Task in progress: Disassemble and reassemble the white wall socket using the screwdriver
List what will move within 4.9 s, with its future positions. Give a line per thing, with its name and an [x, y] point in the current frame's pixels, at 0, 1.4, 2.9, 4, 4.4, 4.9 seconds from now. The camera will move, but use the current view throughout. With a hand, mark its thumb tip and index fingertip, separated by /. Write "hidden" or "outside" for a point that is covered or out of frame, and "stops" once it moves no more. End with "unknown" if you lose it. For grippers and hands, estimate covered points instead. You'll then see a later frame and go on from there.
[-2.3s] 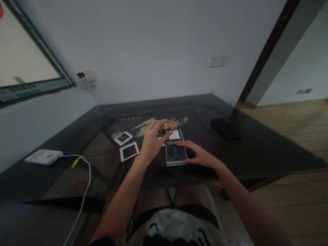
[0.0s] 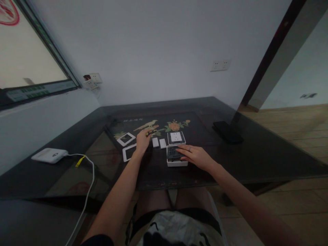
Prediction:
dark grey switch module: [175, 153] [175, 141] [176, 145] [173, 144] stops
left hand: [151, 135]/[153, 130] [169, 149]/[169, 137] [169, 147]/[171, 139] [168, 140]/[164, 148] stops
right hand: [181, 158]/[176, 151] [183, 138]/[179, 138] [183, 145]/[178, 143] [178, 146]/[176, 140] [178, 147]/[178, 138] [180, 144]/[180, 139]

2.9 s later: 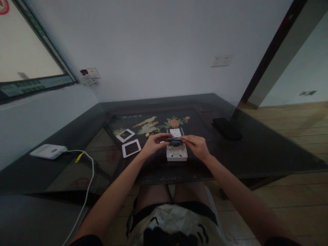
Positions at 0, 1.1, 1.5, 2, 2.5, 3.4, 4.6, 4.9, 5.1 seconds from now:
dark grey switch module: [175, 141] [172, 140] [173, 140] [173, 138] [172, 138] [153, 150] stops
left hand: [169, 143]/[171, 135] [168, 136]/[164, 144] [167, 135]/[164, 143] [166, 135]/[165, 142] [166, 135]/[167, 139] [149, 150]/[151, 149] [147, 138]/[147, 143] [139, 132]/[139, 133] [139, 133]/[140, 133]
right hand: [183, 141]/[178, 139] [178, 142]/[176, 136] [178, 143]/[177, 134] [179, 140]/[179, 135] [180, 144]/[180, 135] [181, 140]/[180, 136] [157, 137]/[155, 133] [163, 136]/[161, 136] [162, 139]/[159, 136]

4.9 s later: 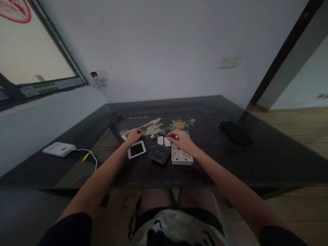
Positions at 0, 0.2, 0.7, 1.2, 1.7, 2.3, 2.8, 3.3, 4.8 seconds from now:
dark grey switch module: [159, 154] [159, 154] [159, 154] [161, 154] [159, 155] [156, 149] [169, 132] stops
white rocker plate: [167, 142] [167, 142] [166, 141] [166, 138] [168, 143] [167, 146] [176, 131] [174, 133] [173, 135]
left hand: [145, 133]/[144, 134] [144, 134]/[145, 134] [145, 136]/[145, 133] [163, 162]/[157, 144] [161, 165]/[149, 148] [163, 154]/[150, 137] [172, 137]/[167, 121] [176, 141]/[167, 121] [167, 133]/[166, 127]
right hand: [168, 138]/[167, 138] [167, 141]/[164, 138] [167, 145]/[163, 139] [165, 141]/[161, 135] [169, 151]/[166, 142] [169, 153]/[165, 139] [177, 137]/[176, 125] [175, 141]/[175, 128] [177, 139]/[170, 130]

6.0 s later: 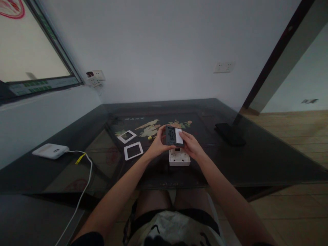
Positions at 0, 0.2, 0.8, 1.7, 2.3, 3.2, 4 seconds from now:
white rocker plate: [158, 141] [158, 141] [160, 143] [164, 134] [169, 138] stops
left hand: [175, 148]/[169, 126] [163, 140]/[164, 131] [162, 146]/[160, 141] [167, 140]/[163, 126] [172, 145]/[170, 131] [172, 141]/[169, 132] [171, 141]/[168, 132]
right hand: [179, 132]/[175, 132] [183, 131]/[181, 130] [182, 131]/[181, 131] [178, 135]/[179, 132] [176, 137]/[176, 132] stops

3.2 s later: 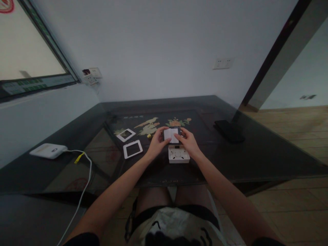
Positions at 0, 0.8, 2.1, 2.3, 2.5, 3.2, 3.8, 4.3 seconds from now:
left hand: [171, 139]/[168, 129] [170, 138]/[167, 130] [169, 137]/[167, 131] [169, 136]/[167, 130] [169, 137]/[167, 130] [169, 137]/[166, 131] [173, 143]/[167, 124] [175, 147]/[166, 125]

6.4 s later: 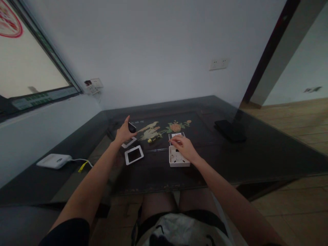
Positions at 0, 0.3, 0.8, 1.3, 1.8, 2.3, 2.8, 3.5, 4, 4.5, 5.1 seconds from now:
dark grey switch module: [131, 127] [130, 131] [126, 128] [126, 133] [128, 132] [149, 125] [154, 127] [159, 133] [158, 130] [155, 124] [155, 126]
white rocker plate: hidden hidden hidden [127, 133] [130, 133] [154, 129] [156, 131] [160, 134] [159, 133] [154, 128] [153, 130]
white rocker plate: [136, 131] [136, 132] [136, 132] [137, 131] [138, 129] [151, 119] [158, 120] [166, 121] [160, 123] hidden hidden
left hand: [137, 133]/[128, 117] [134, 137]/[129, 124] [132, 132]/[126, 124] [122, 130]/[124, 127] [127, 130]/[126, 128] [151, 122]/[151, 121] [155, 124]/[153, 122] [161, 132]/[160, 129] [162, 130]/[160, 126] [159, 130]/[156, 121] [158, 131]/[155, 122]
right hand: [171, 141]/[169, 143] [171, 141]/[169, 143] [166, 143]/[164, 144] [136, 134]/[136, 131] [140, 133]/[138, 128] [155, 122]/[151, 123] [162, 121]/[162, 119] [166, 120]/[164, 117] [162, 125]/[160, 126] [161, 123]/[157, 123] [162, 126]/[159, 127]

